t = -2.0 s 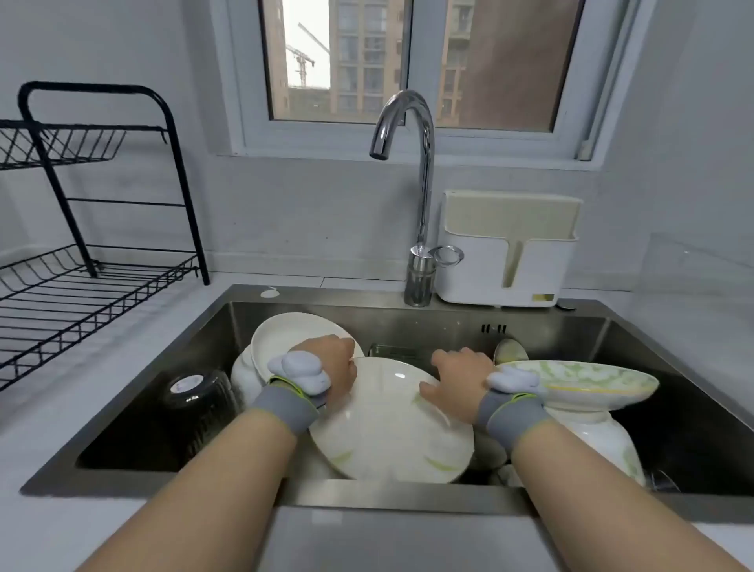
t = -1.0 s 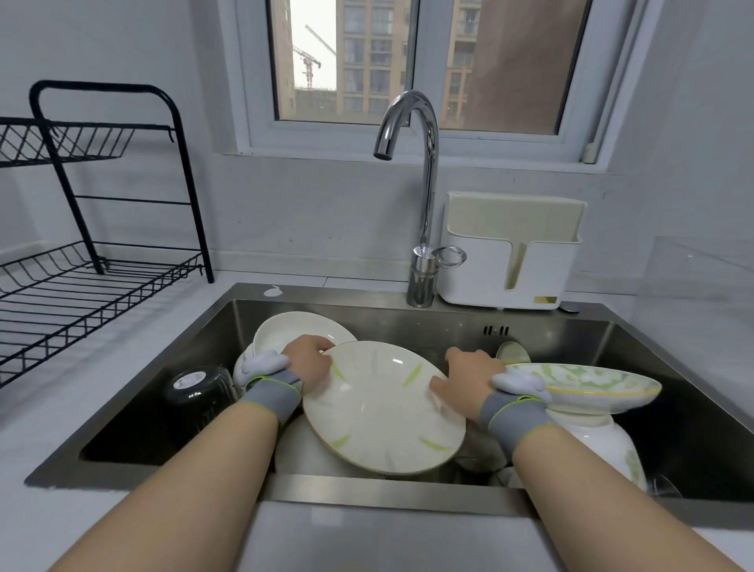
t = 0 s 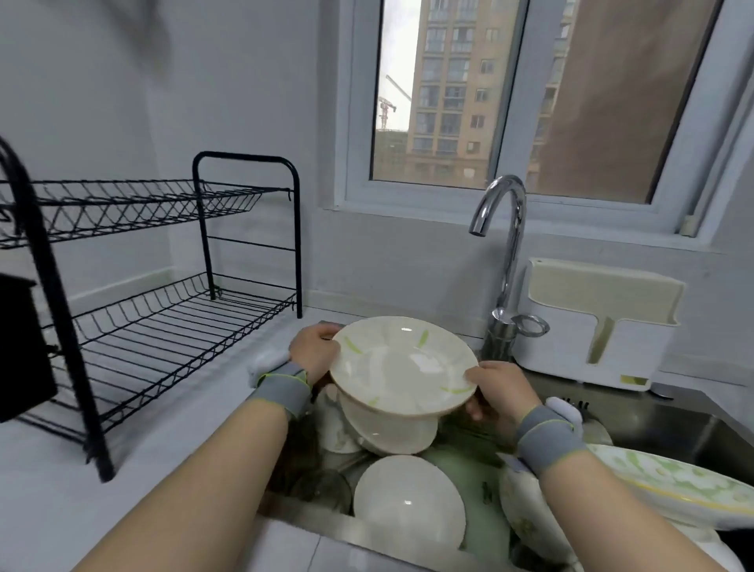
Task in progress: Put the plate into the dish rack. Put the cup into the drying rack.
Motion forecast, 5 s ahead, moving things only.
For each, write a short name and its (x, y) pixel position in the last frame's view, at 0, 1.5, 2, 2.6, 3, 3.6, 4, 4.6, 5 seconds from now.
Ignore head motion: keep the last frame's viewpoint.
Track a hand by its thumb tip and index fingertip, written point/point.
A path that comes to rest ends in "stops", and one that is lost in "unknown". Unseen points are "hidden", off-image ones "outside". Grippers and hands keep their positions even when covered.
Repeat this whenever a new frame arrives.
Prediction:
white plate with green streaks: (403, 364) (162, 343) (177, 337) stops
green translucent cup: (480, 425) (480, 425) (480, 425) (480, 425) (499, 437) (496, 416) (555, 399) outside outside
left hand: (337, 346)/(348, 331) (175, 363)/(194, 360) (224, 334)/(230, 341) (439, 370)/(436, 378) (489, 453)/(490, 406) (494, 439)/(484, 386) (559, 442)/(543, 380) outside outside
right hand: (470, 383)/(460, 388) (228, 341)/(235, 343) (253, 332)/(259, 341) (476, 380)/(482, 391) (521, 438)/(531, 443) (503, 418)/(516, 404) (558, 421)/(570, 367) outside outside

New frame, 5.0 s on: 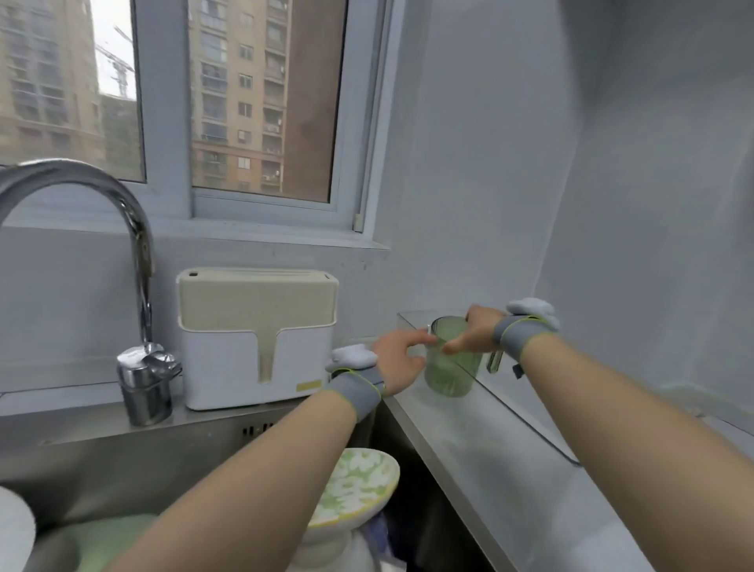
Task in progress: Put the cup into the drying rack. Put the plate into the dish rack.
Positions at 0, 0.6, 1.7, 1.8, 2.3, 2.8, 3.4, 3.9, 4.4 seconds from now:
green translucent cup: (452, 356) (428, 376) (409, 389) (409, 389) (409, 389) (409, 389) (409, 389) (409, 389) hidden
green floral plate with yellow rim: (351, 488) (351, 488) (351, 488) (351, 488) (351, 488) (323, 494) (221, 477) outside hidden
left hand: (420, 359)/(437, 336) (397, 361)/(424, 330) (177, 444)/(163, 463) (114, 467)/(89, 509) (210, 496)/(223, 497) (256, 499)/(261, 485) (126, 499)/(145, 459) outside unknown
right hand: (434, 348)/(469, 323) (416, 374)/(444, 343) (234, 407)/(234, 400) (190, 431)/(194, 425) (351, 463)/(364, 453) (390, 490)/(383, 508) (318, 469)/(304, 450) outside outside

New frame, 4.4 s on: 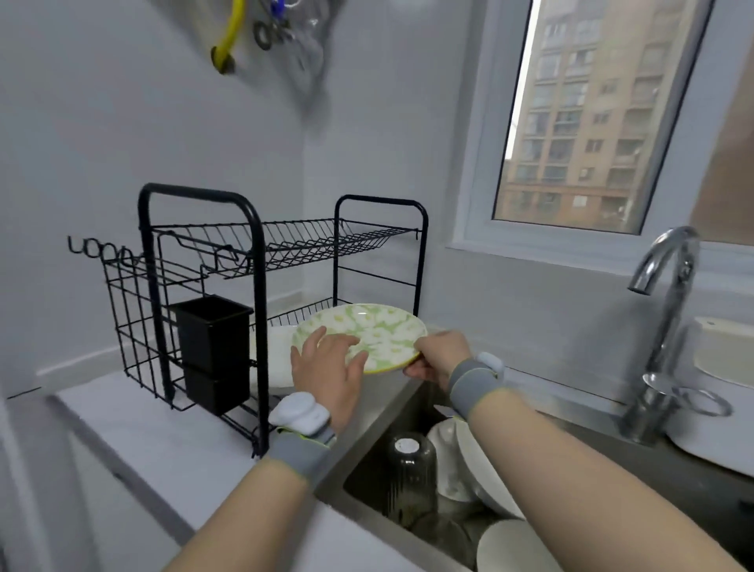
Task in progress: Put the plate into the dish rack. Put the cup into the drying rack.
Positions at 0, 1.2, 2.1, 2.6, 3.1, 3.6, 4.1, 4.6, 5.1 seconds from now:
green floral plate with yellow rim: (359, 336) (296, 346) (288, 352) (288, 352) (288, 352) (288, 352) (288, 352) (288, 352) hidden
gray ribbed translucent cup: (411, 478) (411, 478) (411, 478) (411, 478) (409, 481) (423, 441) (445, 402) (555, 438) outside
left hand: (360, 346)/(357, 336) (312, 368)/(323, 373) (340, 358)/(348, 355) (433, 422)/(425, 413) (427, 484)/(425, 428) (434, 419)/(420, 377) (410, 374)/(432, 394) (526, 424)/(534, 412) outside
right hand: (423, 354)/(418, 352) (343, 354)/(353, 353) (377, 361)/(376, 371) (454, 403)/(443, 403) (443, 454)/(434, 449) (464, 430)/(449, 422) (473, 391)/(468, 376) (560, 446)/(582, 405) outside

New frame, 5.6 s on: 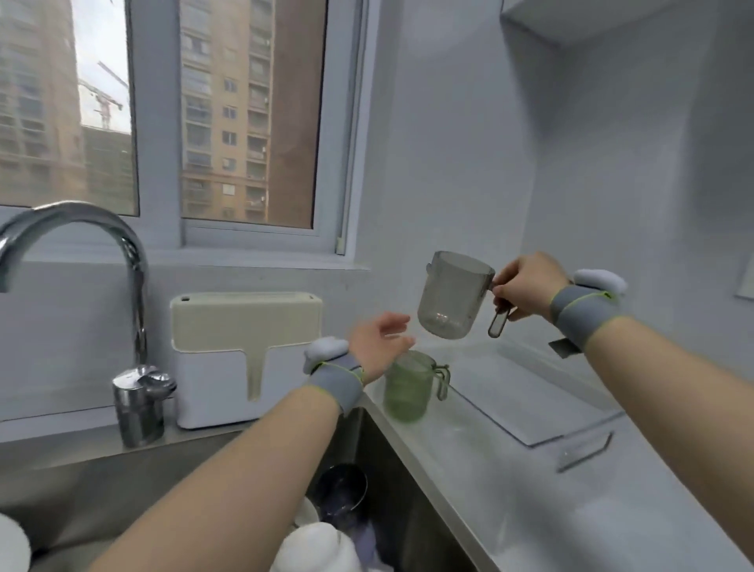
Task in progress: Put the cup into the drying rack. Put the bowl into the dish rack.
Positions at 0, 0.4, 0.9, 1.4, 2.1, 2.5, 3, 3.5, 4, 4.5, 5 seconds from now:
gray ribbed translucent cup: (454, 295) (467, 346) (455, 369) (446, 375) (444, 383) stops
left hand: (411, 339)/(407, 318) (428, 352)/(431, 342) (425, 353)/(430, 352) (427, 352)/(432, 356) (410, 343)/(413, 342) (342, 356)/(357, 350) (195, 468)/(224, 456) outside/(100, 562) outside outside outside
right hand: (496, 290)/(490, 297) (504, 337)/(500, 343) (481, 373)/(481, 370) (477, 374)/(478, 376) (449, 340)/(449, 347) (396, 338)/(397, 343) (257, 440)/(259, 441) (166, 555)/(184, 533) outside/(207, 521) outside/(200, 519) outside/(201, 527)

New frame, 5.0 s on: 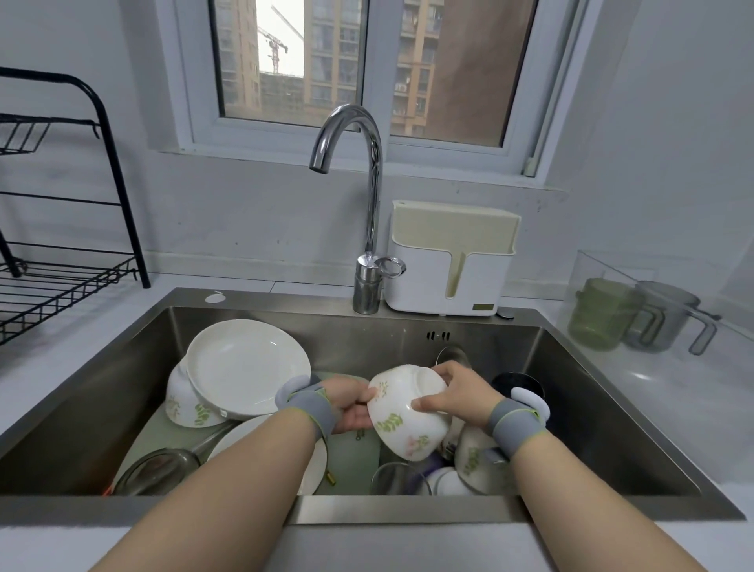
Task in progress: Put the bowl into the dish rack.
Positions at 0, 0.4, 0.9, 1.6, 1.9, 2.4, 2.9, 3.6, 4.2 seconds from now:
white bowl with leaf pattern: (408, 412) (394, 368) (328, 343) (77, 222) (54, 234) (40, 250) (25, 247) (4, 256) (4, 256)
left hand: (374, 396)/(385, 396) (372, 355)/(373, 356) (303, 359)/(317, 347) (40, 215)/(37, 209) (10, 230)/outside outside outside (124, 294)/(152, 296) (202, 356)/(217, 368)
right hand: (404, 409)/(424, 376) (407, 381)/(423, 349) (358, 328)/(362, 355) (134, 229)/(125, 237) (100, 238)/(96, 246) (68, 250)/(78, 260) (63, 244)/(69, 255) (148, 283)/(175, 294) (288, 370)/(297, 375)

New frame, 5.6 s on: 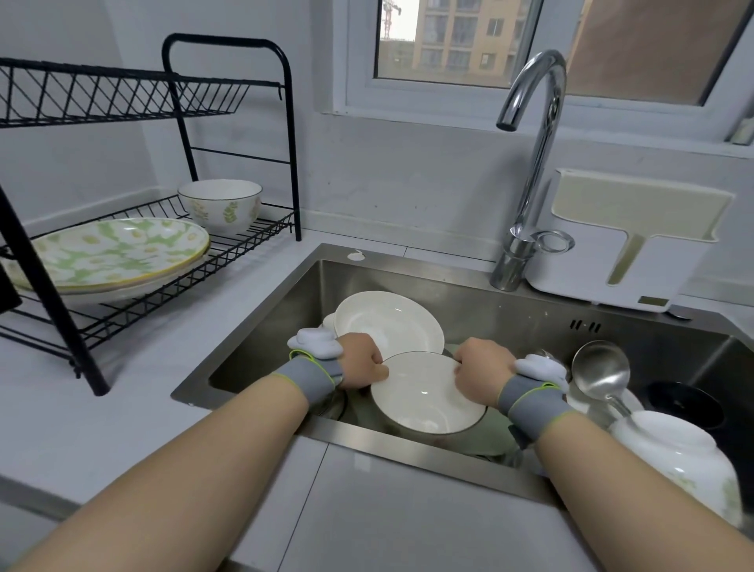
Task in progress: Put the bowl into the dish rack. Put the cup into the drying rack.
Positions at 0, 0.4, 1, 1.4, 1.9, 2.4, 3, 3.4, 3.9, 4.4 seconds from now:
white bowl with leaf pattern: (428, 394) (429, 388) (430, 364) (383, 308) (270, 180) (218, 148) (213, 178) stops
left hand: (381, 365)/(364, 366) (383, 355)/(365, 366) (377, 349)/(380, 368) (333, 301)/(340, 325) (229, 180)/(238, 176) (186, 161)/(183, 156) (191, 187)/(182, 185) (211, 172)/(181, 157) (308, 241)/(322, 236) (363, 396)/(330, 377)
right hand: (461, 364)/(460, 371) (465, 356)/(465, 365) (472, 338)/(481, 350) (426, 306)/(426, 320) (329, 196)/(320, 204) (271, 162)/(264, 171) (262, 187)/(257, 190) (263, 180)/(272, 206) (346, 256)/(350, 273) (370, 369)/(375, 373)

